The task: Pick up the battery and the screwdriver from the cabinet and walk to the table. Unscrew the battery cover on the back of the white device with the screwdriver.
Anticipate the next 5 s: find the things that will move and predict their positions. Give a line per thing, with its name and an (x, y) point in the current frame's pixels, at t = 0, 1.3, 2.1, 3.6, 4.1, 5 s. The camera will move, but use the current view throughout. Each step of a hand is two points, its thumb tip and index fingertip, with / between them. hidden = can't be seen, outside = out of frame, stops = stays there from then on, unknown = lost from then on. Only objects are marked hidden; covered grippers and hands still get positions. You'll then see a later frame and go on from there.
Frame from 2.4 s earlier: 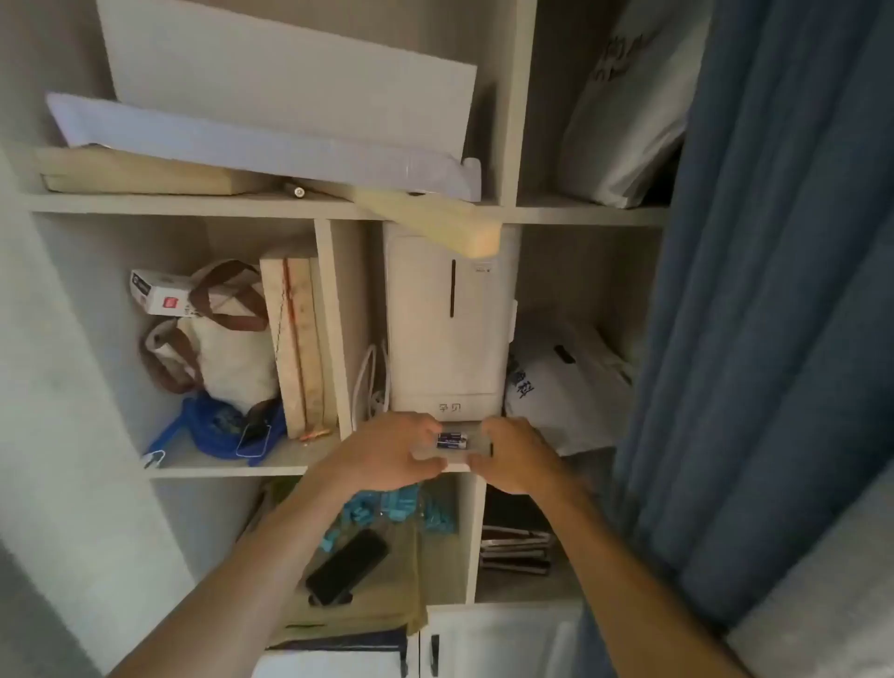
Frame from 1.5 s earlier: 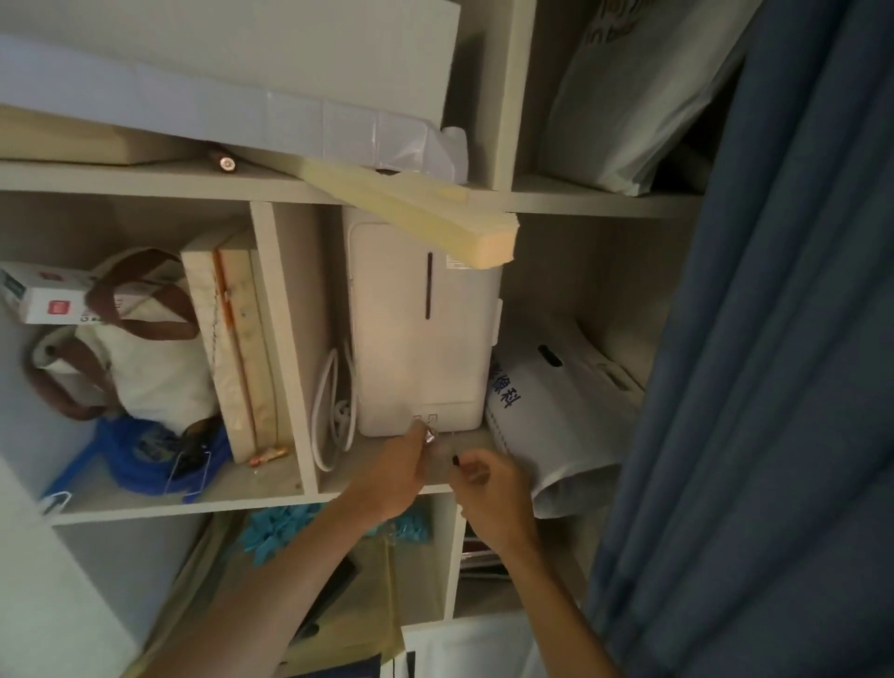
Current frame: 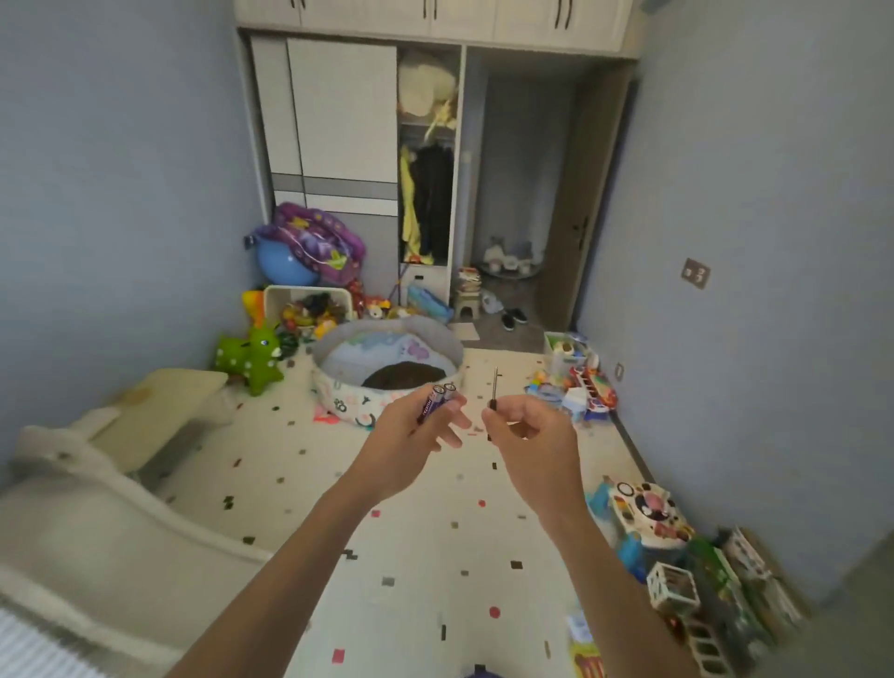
blue AA battery: (439, 403) (283, 226) (131, 239) (158, 399) stops
blue AA battery: (432, 400) (281, 223) (132, 233) (156, 393) stops
small black screwdriver: (493, 401) (305, 227) (158, 234) (146, 386) stops
white plastic device: hidden (91, 425) (91, 425) (91, 425) (91, 425) (140, 427)
left hand: (450, 398)/(463, 405) (289, 222)/(294, 226) (132, 238)/(138, 241) (163, 395)/(154, 401) (131, 395)/(119, 402) (155, 422)/(128, 422)
right hand: (488, 410)/(488, 405) (305, 230)/(305, 229) (162, 237)/(161, 237) (149, 386)/(146, 385) stops

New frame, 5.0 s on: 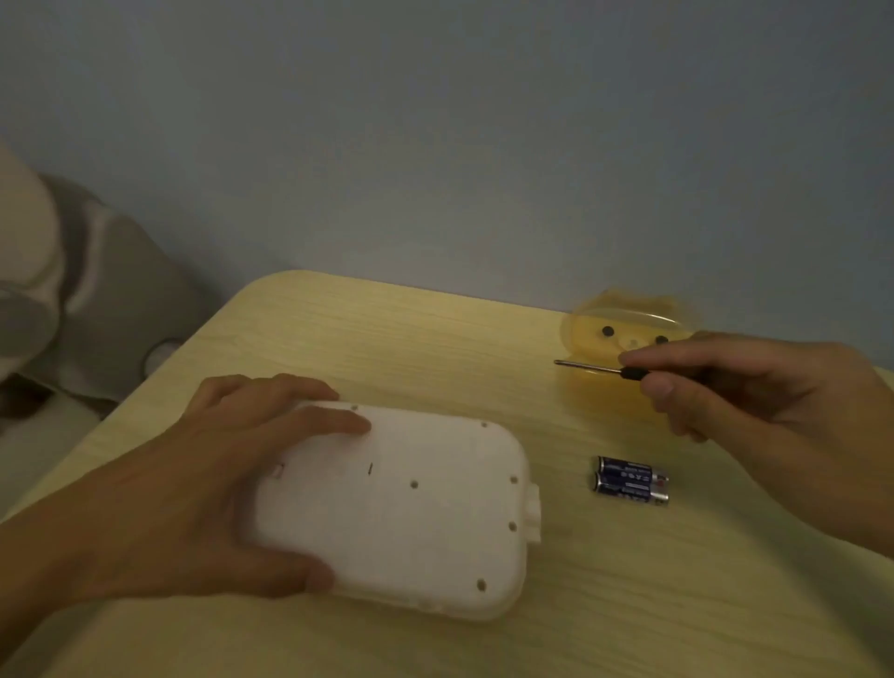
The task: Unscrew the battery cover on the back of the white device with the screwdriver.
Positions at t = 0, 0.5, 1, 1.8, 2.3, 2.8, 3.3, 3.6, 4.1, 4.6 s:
small black screwdriver: (629, 372) (642, 449) (588, 527) (522, 547) (528, 528) (527, 556) (522, 537) (518, 539) hidden hidden
white plastic device: (328, 503) (552, 593) (577, 595) stops
white battery cover: (330, 470) (330, 470) (330, 470) (330, 470) (330, 470) (330, 470) (330, 470) (330, 470) (330, 470) (562, 570)
left hand: (320, 605)/(369, 429) outside/(581, 502) outside/(521, 479) (490, 659)/(516, 503) (488, 658)/(510, 500) (490, 659)/(515, 505) (488, 658)/(513, 503) (487, 655)/(512, 502) (483, 651)/(514, 508) (480, 644)/(510, 505)
right hand: (655, 385)/(624, 366) (679, 434)/(658, 429) (607, 531)/(598, 497) (485, 504)/(574, 507) (521, 465)/(495, 430) (523, 528)/(511, 479) (529, 484)/(506, 480) (516, 478)/(490, 464) (531, 531)/(502, 551) (518, 600)/(509, 573)

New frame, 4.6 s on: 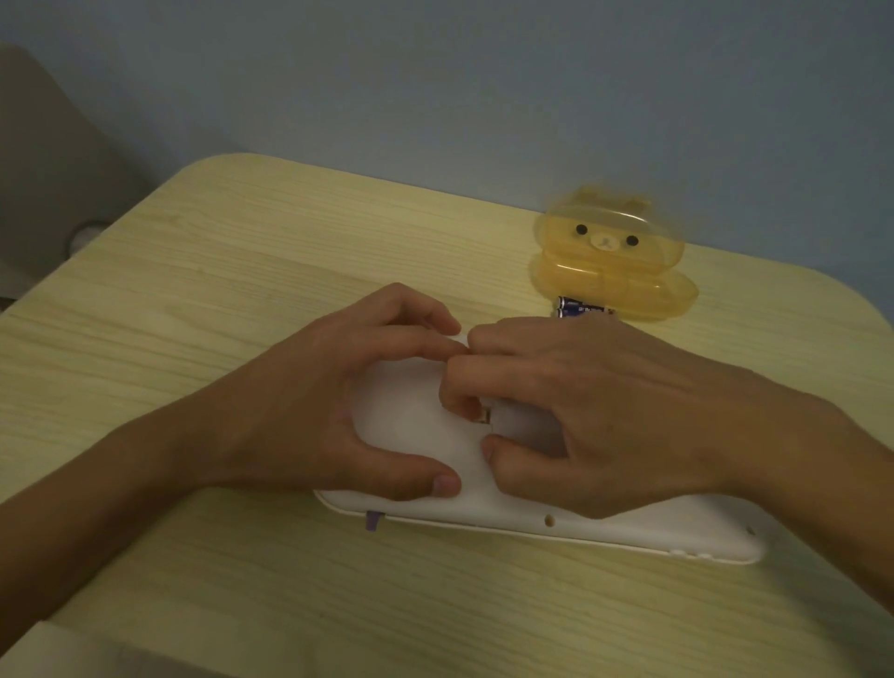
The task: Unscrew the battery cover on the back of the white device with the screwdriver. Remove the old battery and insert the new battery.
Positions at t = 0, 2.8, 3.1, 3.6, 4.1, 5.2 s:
small black screwdriver: hidden (808, 340) (774, 397) (835, 431) hidden hidden
white plastic device: (538, 445) (570, 456) (572, 456) (564, 456) (577, 453) (566, 450)
white battery cover: (528, 426) (734, 362) (734, 352) stops
red AA battery: hidden (581, 429) (581, 429) (581, 429) (576, 418) (592, 271)
left hand: (448, 487)/(480, 373) (505, 506)/(541, 383) (540, 508)/(589, 394) (581, 504)/(622, 427) (608, 442)/(614, 420) (590, 270)/(596, 250)
right hand: (486, 446)/(478, 427) (744, 341)/(713, 338) (766, 413)/(708, 384) (764, 431)/(701, 362) (713, 594)/(598, 361) (663, 556)/(635, 356)

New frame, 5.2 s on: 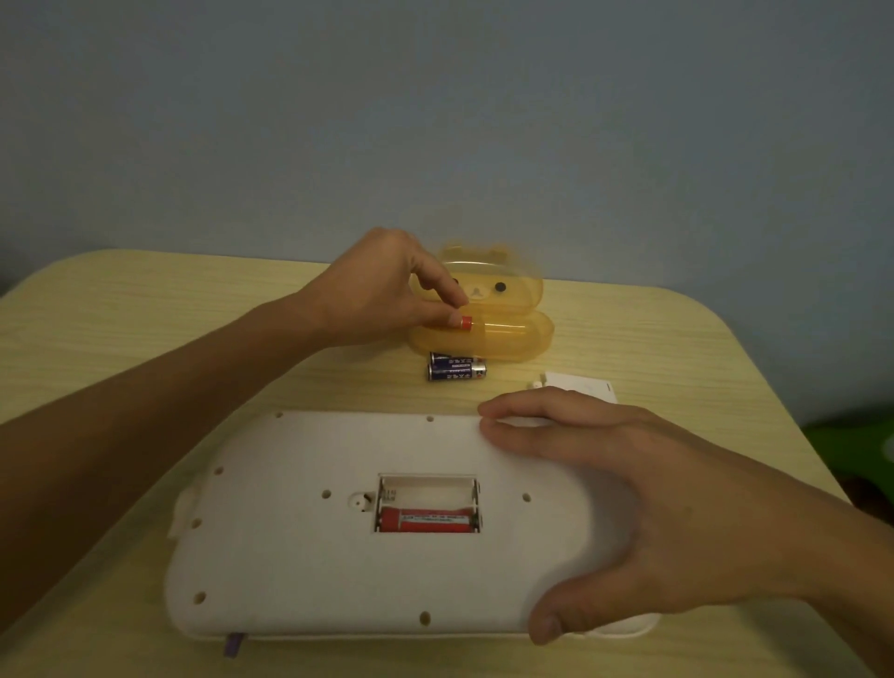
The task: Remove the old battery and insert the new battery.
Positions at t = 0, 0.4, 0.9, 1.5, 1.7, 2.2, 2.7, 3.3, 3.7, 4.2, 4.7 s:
blue AA battery: (457, 373) (457, 373) (457, 373) (457, 373) (457, 373) (457, 373) (457, 373) (466, 379) (465, 382) (475, 402) (417, 489)
red AA battery: (426, 520) (426, 520) (426, 520) (428, 526) (423, 509) (457, 402) (472, 318) (458, 337) stops
left hand: (462, 321)/(466, 301) (454, 524)/(480, 470) (476, 588)/(475, 526) (484, 584)/(471, 525) (488, 570)/(460, 497) (451, 415)/(454, 389) (467, 321)/(477, 308) (463, 378)/(469, 369) (466, 388)/(472, 370) (463, 417)/(483, 395) (451, 499)/(477, 481)
right hand: (531, 612)/(470, 412) (541, 590)/(472, 417) (541, 586)/(470, 421) (545, 598)/(468, 426) (541, 611)/(466, 422) (535, 609)/(468, 413) (532, 633)/(464, 427) (522, 641)/(456, 417) (517, 643)/(448, 418) (510, 627)/(447, 415) (540, 594)/(472, 422)

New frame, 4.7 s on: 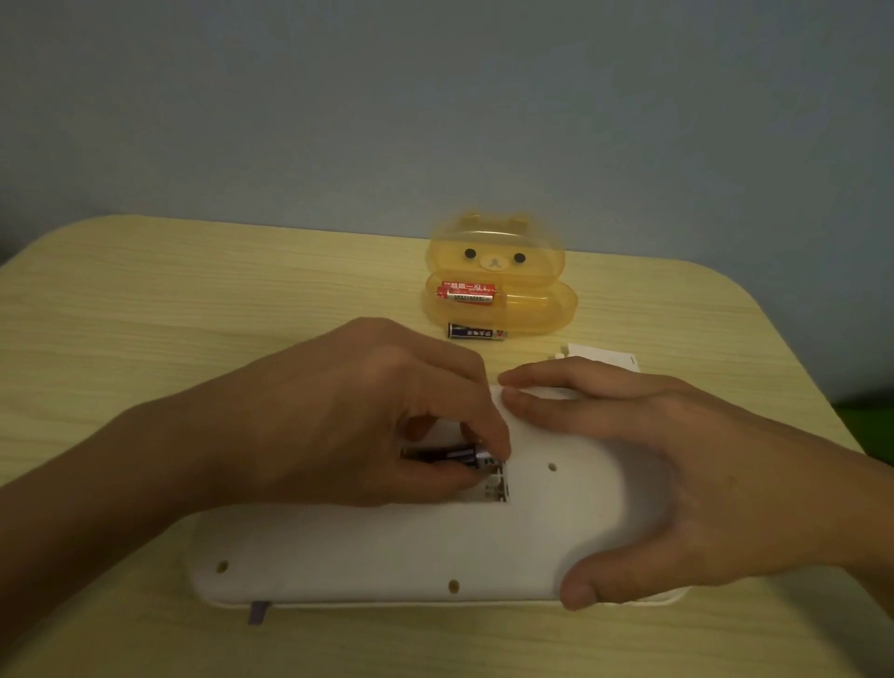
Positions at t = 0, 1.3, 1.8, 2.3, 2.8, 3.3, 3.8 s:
blue AA battery: (475, 333) (480, 334) (440, 358) (437, 478) (439, 482) (457, 489) (453, 492)
left hand: (476, 469)/(503, 451) (471, 332)/(466, 315) (426, 371)/(424, 348) (455, 516)/(465, 484) (410, 496)/(451, 462) (449, 491)/(440, 470) (438, 452)/(456, 436)
right hand: (564, 565)/(498, 391) (560, 566)/(493, 397) (560, 562)/(503, 394) (563, 577)/(495, 392) (560, 574)/(499, 387) (561, 572)/(499, 399) (616, 352)/(595, 325)

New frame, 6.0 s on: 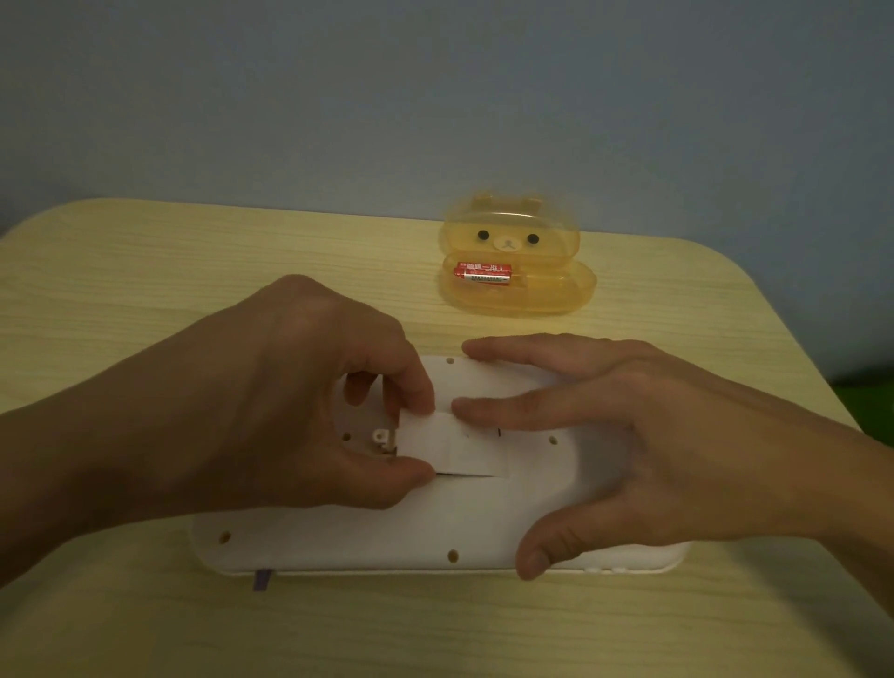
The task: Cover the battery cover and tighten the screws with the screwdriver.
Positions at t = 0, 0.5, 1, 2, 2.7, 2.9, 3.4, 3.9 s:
translucent yellow bear case: (513, 257) (513, 257) (513, 257) (514, 257) (525, 277) stops
left hand: (433, 485)/(427, 436) (412, 435)/(424, 393) (427, 451)/(446, 387) (444, 194)/(445, 182) (510, 288)/(512, 228) (510, 295)/(514, 232) (503, 306)/(514, 241) (457, 317)/(474, 257)

